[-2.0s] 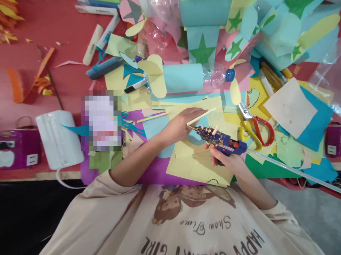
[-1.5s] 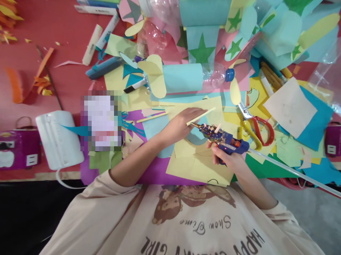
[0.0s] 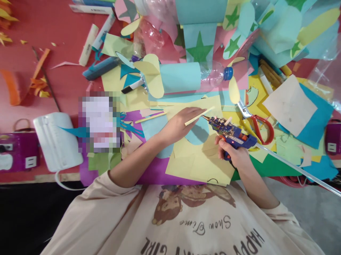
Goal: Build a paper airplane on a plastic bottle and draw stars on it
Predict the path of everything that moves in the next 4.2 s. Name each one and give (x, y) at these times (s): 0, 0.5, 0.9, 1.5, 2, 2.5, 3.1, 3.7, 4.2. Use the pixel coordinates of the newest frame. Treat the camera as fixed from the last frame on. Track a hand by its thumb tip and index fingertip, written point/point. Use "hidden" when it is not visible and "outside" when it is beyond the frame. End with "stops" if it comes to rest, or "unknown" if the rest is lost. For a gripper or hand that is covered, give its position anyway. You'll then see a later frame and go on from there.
blue hot glue gun: (233, 134) (235, 133) (238, 132) (237, 132) (240, 130) (243, 129) (248, 127) (306, 114) (292, 115)
left hand: (200, 119)/(208, 111) (199, 119)/(209, 111) (199, 119)/(210, 111) (198, 120)/(210, 111) (198, 120)/(210, 111) (198, 119)/(209, 111) (200, 123)/(213, 115) (199, 115)/(198, 113) (194, 113)/(194, 114)
right hand: (216, 140)/(216, 145) (219, 139)/(218, 144) (222, 138)/(222, 143) (222, 138)/(222, 142) (224, 137)/(225, 141) (226, 136)/(227, 140) (234, 134)/(232, 134) (312, 117)/(308, 124) (280, 89)/(288, 71)

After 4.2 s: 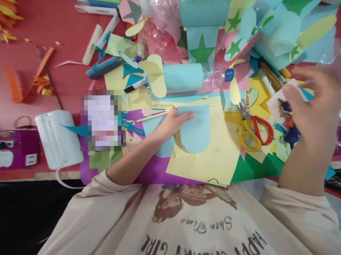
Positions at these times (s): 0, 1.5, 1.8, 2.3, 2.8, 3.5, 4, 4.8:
paper-wrapped plastic bottle with yellow tail: (186, 77) (203, 92) (203, 92) (203, 94) (202, 94) stops
right hand: (280, 91)/(287, 74) (229, 109)/(228, 84) (228, 110)/(230, 83) (228, 109)/(226, 86) (228, 110)/(227, 87) (228, 109)/(225, 87) (227, 110)/(225, 89) (227, 111)/(224, 91)

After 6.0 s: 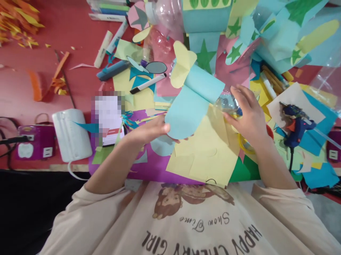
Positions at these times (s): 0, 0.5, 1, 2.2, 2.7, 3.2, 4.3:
blue hot glue gun: (297, 122) (297, 122) (297, 122) (297, 122) (297, 122) (296, 119) (322, 121)
light blue paper wing: (186, 113) (178, 108) (159, 80) (155, 52) stops
light blue paper wing: (161, 144) (161, 144) (139, 136) (215, 106) (210, 126) (205, 126) (205, 129)
paper-wrapped plastic bottle with yellow tail: (206, 85) (201, 91) (196, 87) (177, 79) stops
left hand: (176, 128)/(187, 132) (157, 117)/(160, 114) (130, 119)/(132, 118) (204, 122)/(207, 104) (204, 120)/(206, 119) (205, 119)/(204, 123) (203, 120)/(203, 126)
right hand: (223, 111)/(228, 86) (221, 121)/(220, 98) (191, 123)/(191, 103) (216, 114)/(216, 114) (218, 113)/(217, 119) (282, 122)/(290, 120) (298, 134)/(301, 125)

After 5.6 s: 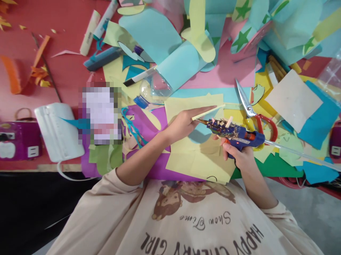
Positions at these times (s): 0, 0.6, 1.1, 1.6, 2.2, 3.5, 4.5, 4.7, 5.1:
blue hot glue gun: (237, 134) (236, 133) (239, 133) (243, 132) (246, 130) (252, 127) (259, 126) (260, 126) (262, 126)
left hand: (192, 123)/(216, 107) (196, 121)/(216, 107) (197, 120)/(217, 108) (205, 116)/(217, 108) (205, 115)/(215, 107) (206, 115)/(216, 107) stops
right hand: (221, 142)/(219, 146) (220, 141)/(221, 149) (222, 140)/(224, 148) (226, 139)/(228, 145) (229, 138)/(231, 144) (234, 136)/(237, 139) (240, 134)/(241, 137) (240, 134)/(241, 137) (242, 133)/(244, 137)

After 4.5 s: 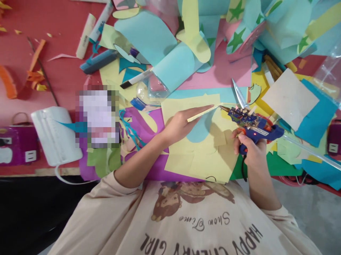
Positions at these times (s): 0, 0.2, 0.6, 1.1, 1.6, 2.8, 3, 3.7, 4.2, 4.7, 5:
blue hot glue gun: (256, 125) (257, 125) (259, 125) (259, 125) (304, 113) (302, 116) stops
light blue paper wing: (146, 36) (146, 36) (146, 36) (146, 36) (146, 36) (146, 36) (146, 36) (153, 60) (157, 98) (151, 102) (148, 104)
light blue paper wing: (200, 127) (200, 127) (200, 127) (200, 127) (203, 124) (206, 122) (218, 115) (220, 121) (222, 128) (229, 131) (229, 132)
paper-wrapped plastic bottle with yellow tail: (173, 69) (173, 69) (173, 69) (173, 69) (173, 69) (173, 69) (173, 69) (185, 84) (193, 110) (192, 112) (192, 114)
left hand: (205, 116)/(213, 107) (206, 116)/(213, 107) (205, 116)/(214, 107) (204, 117)/(214, 107) (204, 114)/(210, 107) (210, 118)/(191, 127) (208, 133)/(202, 135) (176, 109)/(167, 101) (189, 136)/(177, 125) unknown
right hand: (237, 134)/(239, 137) (238, 133)/(239, 136) (239, 133)/(242, 136) (240, 132)/(242, 136) (293, 120)/(285, 118) (208, 113)/(208, 117) (219, 104)/(220, 108) (216, 116)/(215, 114) (214, 121)/(214, 121) (217, 122)/(217, 125) (216, 121)/(217, 126)

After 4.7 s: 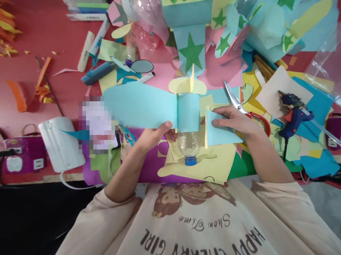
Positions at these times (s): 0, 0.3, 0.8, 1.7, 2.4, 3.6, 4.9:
light blue paper wing: (145, 108) (142, 110) (148, 114) (148, 116) (147, 116) (145, 115) (143, 118)
light blue paper wing: (222, 131) (222, 132) (223, 118) (223, 115) (223, 115) (231, 110) (228, 112)
right hand: (210, 123)/(210, 125) (209, 122)/(211, 127) (206, 106)/(212, 111) (204, 104)/(209, 107) (204, 104)/(209, 107) (205, 122)/(213, 134) (202, 123)/(210, 134)

